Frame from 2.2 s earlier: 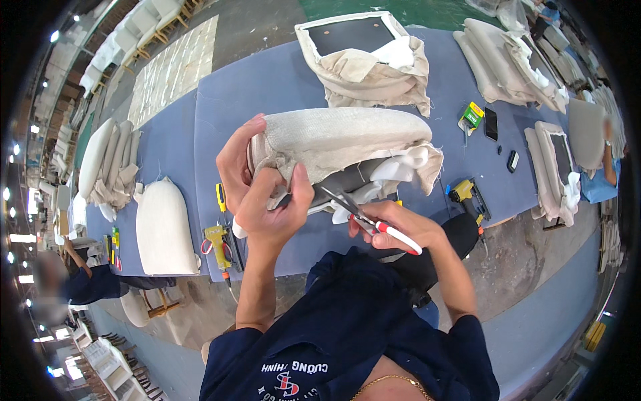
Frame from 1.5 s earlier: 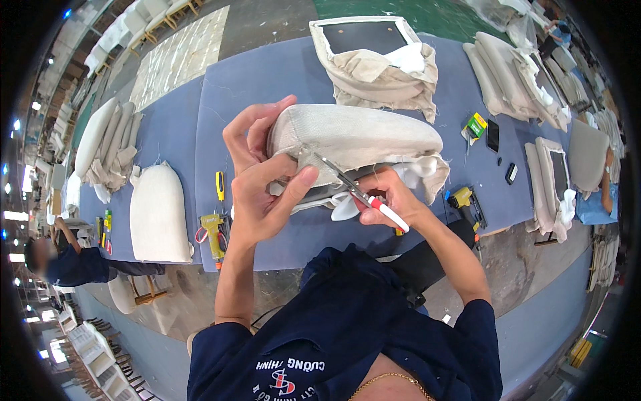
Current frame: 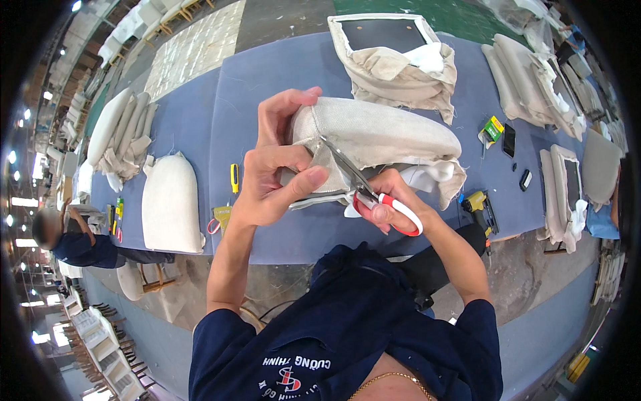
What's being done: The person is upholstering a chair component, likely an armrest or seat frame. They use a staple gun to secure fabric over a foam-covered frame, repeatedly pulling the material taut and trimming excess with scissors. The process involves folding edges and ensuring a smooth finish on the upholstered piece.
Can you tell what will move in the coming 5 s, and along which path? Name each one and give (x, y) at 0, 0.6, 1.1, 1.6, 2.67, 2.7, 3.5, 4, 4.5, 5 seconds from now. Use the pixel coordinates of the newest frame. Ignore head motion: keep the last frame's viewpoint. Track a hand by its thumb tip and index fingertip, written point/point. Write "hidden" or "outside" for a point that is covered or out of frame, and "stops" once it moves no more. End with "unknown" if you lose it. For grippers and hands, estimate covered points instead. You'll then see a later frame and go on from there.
beige fabric-covered seat cushion: (371, 150) (356, 155) (320, 181) (293, 210) (299, 226) (301, 226) (344, 163) (348, 155) (329, 174) (378, 175)
red and white scissors: (369, 192) (425, 194) (400, 111) (345, 151) (372, 216) (373, 217) (447, 133) (435, 103) (432, 127) (446, 202)
white padding scrap: hidden (351, 156) hidden hidden hidden hidden (324, 221) (303, 331) hidden hidden
left hand: (328, 175)/(305, 180) (337, 170)/(316, 174) (351, 191)/(342, 193) (299, 201)/(293, 201) (309, 220)/(304, 216) (312, 220)/(306, 216) (327, 238)/(322, 232) (309, 335)/(309, 338) (266, 249)/(229, 229) (293, 158)/(274, 128)
right hand: (371, 214)/(375, 218) (404, 220)/(415, 210) (347, 143)/(384, 94) (315, 183)/(343, 146) (347, 250)/(407, 222) (346, 251)/(408, 225) (410, 148)/(428, 112) (401, 113)/(416, 91) (398, 135)/(406, 110) (446, 190)/(443, 199)

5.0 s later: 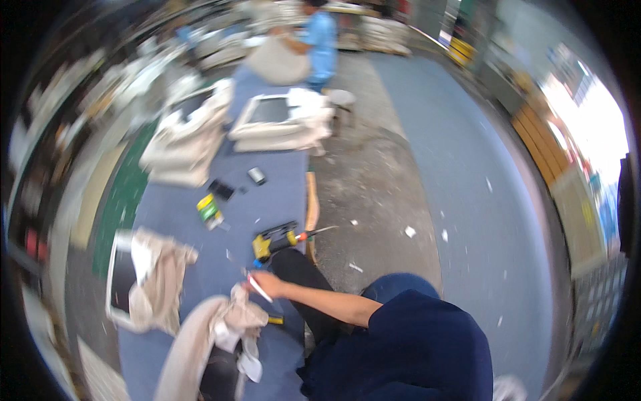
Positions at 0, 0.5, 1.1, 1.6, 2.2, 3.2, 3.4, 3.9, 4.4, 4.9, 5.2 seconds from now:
beige fabric-covered seat cushion: (210, 356) (196, 377) (179, 391) (179, 393) (160, 375) (138, 340) (139, 330) (145, 330) (162, 349) (170, 345) (169, 366)
red and white scissors: (254, 284) (249, 297) (244, 292) stops
left hand: outside outside (185, 398)/(150, 382) (163, 356)/(170, 354) (146, 342)/(157, 346) (125, 331)/(133, 330) (126, 341)/(130, 336) (137, 344)/(131, 336) (149, 350)/(144, 344) (165, 364)/(155, 358) (153, 352)/(152, 350)
right hand: (238, 289)/(249, 288) (255, 301)/(259, 298) (182, 380)/(172, 372) (183, 362)/(189, 354) (173, 371)/(181, 363) (141, 349)/(154, 349) (137, 351)/(149, 351) (143, 352)/(152, 351) (165, 358)/(175, 357) (175, 367)/(184, 364) (172, 355)/(170, 348)

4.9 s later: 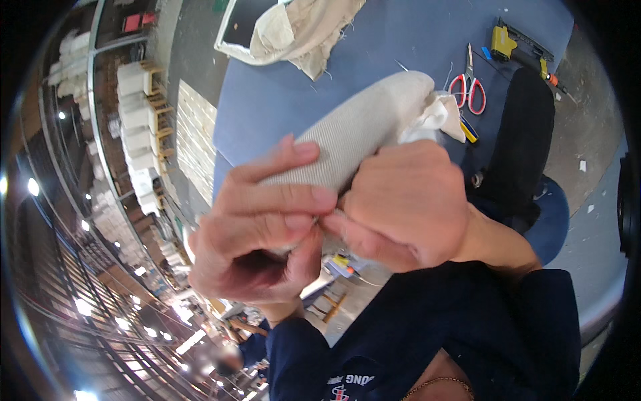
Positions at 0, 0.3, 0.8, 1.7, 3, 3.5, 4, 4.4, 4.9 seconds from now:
beige fabric-covered seat cushion: (351, 160) (322, 224) (320, 238) (281, 143) (323, 147) (338, 144) (344, 141) (337, 141) (343, 167)
yellow and black pneumatic staple gun: (518, 50) (518, 50) (518, 50) (518, 50) (512, 43) outside (413, 19) outside (515, 23)
left hand: (316, 219)/(296, 215) (290, 176)/(290, 182) (274, 162)/(276, 162) (243, 159)/(225, 157) outside outside outside (336, 14)/outside (348, 39)/(343, 24)
right hand: (333, 216)/(362, 216) (347, 196)/(349, 172) (331, 193)/(324, 156) (275, 159)/(294, 154) (516, 55)/(509, 24) (496, 9)/outside (440, 33)/(435, 7) (435, 53)/(435, 23) (517, 48)/(511, 28)

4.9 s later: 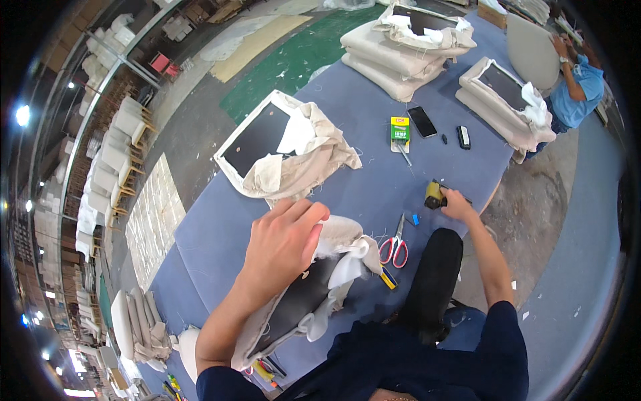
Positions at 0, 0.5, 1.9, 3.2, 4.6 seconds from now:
beige fabric-covered seat cushion: (301, 291) (297, 314) (312, 324) (327, 329) (287, 313)
yellow and black pneumatic staple gun: (437, 195) (442, 213) stops
yellow and blue screwdriver: (387, 277) (375, 271) (427, 279) (365, 311) (357, 264)
left hand: (318, 228)/(319, 221) (301, 227)/(298, 225) (345, 222)/(369, 216) (353, 224)/(381, 239) (228, 237)/(226, 246)
right hand: (442, 209)/(441, 193) (373, 285)/(379, 269) (438, 264)/(434, 248) (393, 274)/(397, 257) (403, 232)/(407, 230)

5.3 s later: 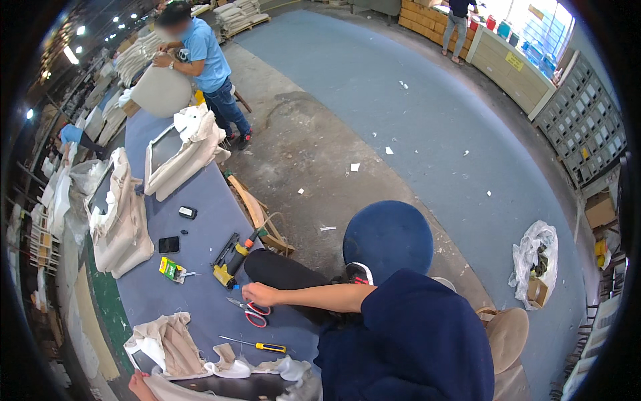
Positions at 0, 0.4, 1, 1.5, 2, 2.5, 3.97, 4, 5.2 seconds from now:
beige fabric-covered seat cushion: (230, 386) (237, 353) outside outside outside outside (248, 386) (247, 387) outside
thin metal rod: (243, 296) (254, 252) (189, 354) (196, 346) (204, 337) (222, 344) (220, 288) (225, 287) (205, 330)
left hand: (136, 375)/(140, 377) (152, 389)/(153, 384) outside/(174, 396) outside/(177, 398) outside/(179, 398) outside/(180, 399) outside outside outside
right hand: (243, 296)/(245, 299) (248, 259)/(246, 264) (179, 378)/(179, 374) (163, 382)/(177, 377) (183, 384)/(185, 384) (195, 391)/(189, 393) (195, 321)/(202, 324) (199, 322)/(205, 324) (227, 387)/(244, 385)

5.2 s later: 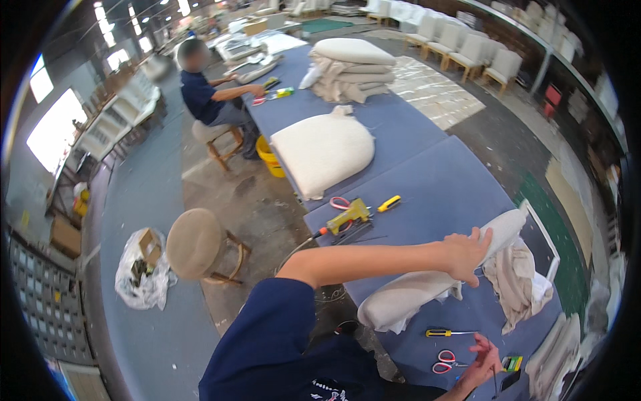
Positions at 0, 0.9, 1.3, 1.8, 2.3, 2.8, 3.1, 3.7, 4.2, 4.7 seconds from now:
beige fabric-covered seat cushion: (441, 276) (461, 281) (455, 264) (449, 269) (460, 271) (469, 274) (473, 281) (478, 283) (464, 273) (470, 280)
yellow and black pneumatic staple gun: (511, 383) (466, 399) (455, 396) (461, 399) (507, 355) (523, 323) (524, 331) (513, 326) (515, 325) (518, 319)
thin metal rod: (494, 376) hidden hidden (479, 341) (479, 341) (479, 341) (479, 341) (479, 341) (479, 341) hidden
left hand: (472, 279)/(484, 228) (506, 277)/(513, 254) (534, 269)/(526, 276) (535, 267)/(526, 268) (538, 272)/(522, 268) (524, 284)/(530, 273) (518, 290)/(535, 289) (508, 289)/(542, 293) (527, 269)/(513, 270) (507, 277)/(535, 275)
right hand: (494, 350)/(478, 345) (460, 399)/(467, 400) outside (455, 400)/(467, 396) (494, 348)/(499, 347) (501, 311)/(504, 312) (507, 316)/(510, 315) (489, 313)/(492, 316) (494, 313)/(497, 314) (494, 306)/(498, 306)

